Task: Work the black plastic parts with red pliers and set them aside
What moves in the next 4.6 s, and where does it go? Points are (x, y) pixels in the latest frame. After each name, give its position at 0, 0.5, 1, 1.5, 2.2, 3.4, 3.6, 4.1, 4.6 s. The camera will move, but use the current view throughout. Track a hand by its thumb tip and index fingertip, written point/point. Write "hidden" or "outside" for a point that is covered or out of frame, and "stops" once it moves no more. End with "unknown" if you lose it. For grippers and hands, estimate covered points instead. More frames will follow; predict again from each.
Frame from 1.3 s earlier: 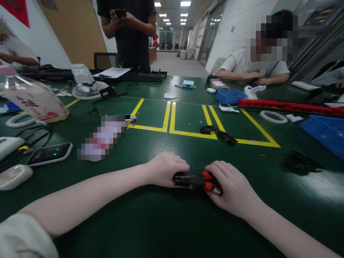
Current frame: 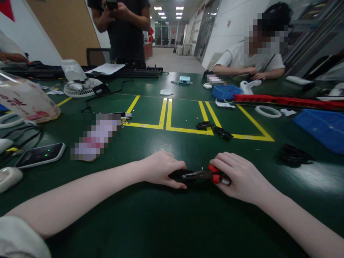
red-handled pliers: (211, 175) (209, 176) (212, 175) (214, 174) (214, 173) (213, 174) (214, 172) (217, 167) (217, 166)
black plastic part: (181, 176) (181, 176) (180, 176) (181, 175) (180, 174) (180, 174) (181, 172) (182, 168) (181, 168)
left hand: (183, 189)/(182, 173) (184, 189)/(181, 173) (185, 189)/(180, 173) (185, 188)/(180, 172) (185, 186)/(180, 170) (185, 186)/(182, 171) (185, 182)/(183, 168) (184, 176)/(183, 162) (184, 175)/(184, 162)
right hand: (219, 175)/(210, 167) (216, 178)/(210, 170) (218, 178)/(212, 169) (219, 178)/(213, 169) (221, 177)/(214, 169) (221, 173)/(213, 163) (222, 172)/(215, 163) (224, 168)/(219, 158) (224, 168)/(219, 157)

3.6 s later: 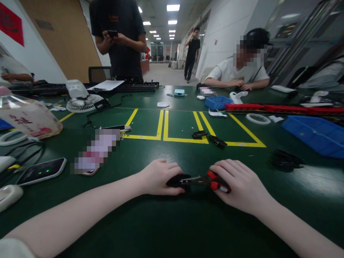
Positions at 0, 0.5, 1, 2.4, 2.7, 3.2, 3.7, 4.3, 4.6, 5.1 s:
red-handled pliers: (210, 181) (212, 175) (212, 174) (209, 179) (209, 179) (208, 179) (205, 178) stops
left hand: (183, 192)/(181, 177) (181, 186)/(180, 172) (181, 185)/(181, 171) (179, 182)/(191, 170) (182, 197)/(196, 172) (181, 185)/(188, 170) (182, 184)/(184, 172) stops
right hand: (217, 180)/(209, 171) (219, 176)/(213, 166) (218, 176)/(213, 165) (215, 179)/(208, 169) (215, 178)/(209, 168) (215, 178)/(208, 168) (210, 181)/(203, 169) (202, 185)/(199, 170) (202, 185)/(200, 171) (204, 183)/(203, 169)

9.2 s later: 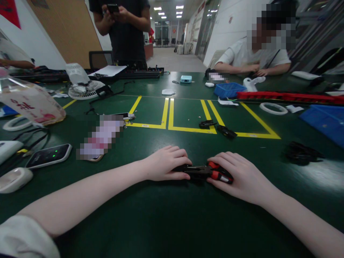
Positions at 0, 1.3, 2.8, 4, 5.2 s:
left hand: (189, 178)/(190, 166) (188, 176)/(191, 165) (188, 177)/(191, 165) (188, 178)/(191, 166) (186, 170)/(193, 156)

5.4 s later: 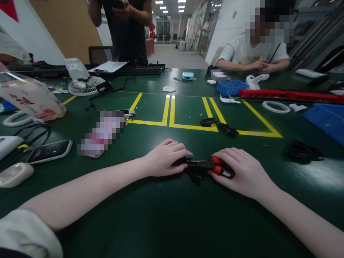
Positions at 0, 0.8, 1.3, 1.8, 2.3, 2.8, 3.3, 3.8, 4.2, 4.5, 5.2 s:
red-handled pliers: (213, 166) (213, 166) (213, 165) (213, 165) (217, 164) (219, 165) (216, 168) (216, 172) stops
black plastic part: (190, 169) (188, 167) (188, 170) (187, 171) (186, 169) (183, 158) (183, 165) (181, 170) stops
left hand: (187, 165)/(192, 157) (194, 179)/(194, 151) (193, 181)/(198, 152) (194, 186)/(197, 153) (186, 178)/(201, 153) (173, 152)/(189, 150) (187, 173)/(190, 159) (186, 182)/(183, 166) (186, 188)/(182, 170) (187, 187)/(182, 170) (186, 184)/(182, 169)
right hand: (212, 170)/(212, 159) (213, 169)/(214, 163) (212, 169)/(214, 160) (213, 169)/(214, 161) (215, 169)/(217, 162) (218, 170)/(220, 161) (216, 173)/(218, 163) (215, 176)/(214, 166) (213, 179)/(213, 169) (212, 179)/(212, 170) (210, 178)/(211, 170)

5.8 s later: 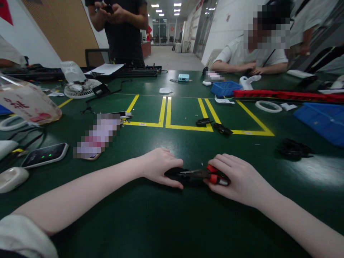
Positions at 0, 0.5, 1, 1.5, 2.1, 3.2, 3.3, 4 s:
red-handled pliers: (209, 175) (206, 176) (208, 173) (208, 166) (207, 167) (213, 162) (212, 162) (205, 167)
black plastic part: (177, 175) (176, 176) (177, 174) (179, 169) (183, 166) (178, 161) (180, 161) (179, 165)
left hand: (181, 189)/(177, 172) (182, 189)/(175, 173) (182, 187)/(177, 172) (182, 178)/(183, 164) (178, 167)/(190, 160) (187, 174)/(186, 149) (189, 180)/(187, 145) (182, 174)/(192, 148)
right hand: (210, 178)/(208, 169) (205, 181)/(205, 173) (207, 177)/(207, 166) (207, 170)/(205, 159) (208, 170)/(204, 158) (214, 165)/(209, 152) (213, 164)/(210, 151) (208, 168)/(203, 156)

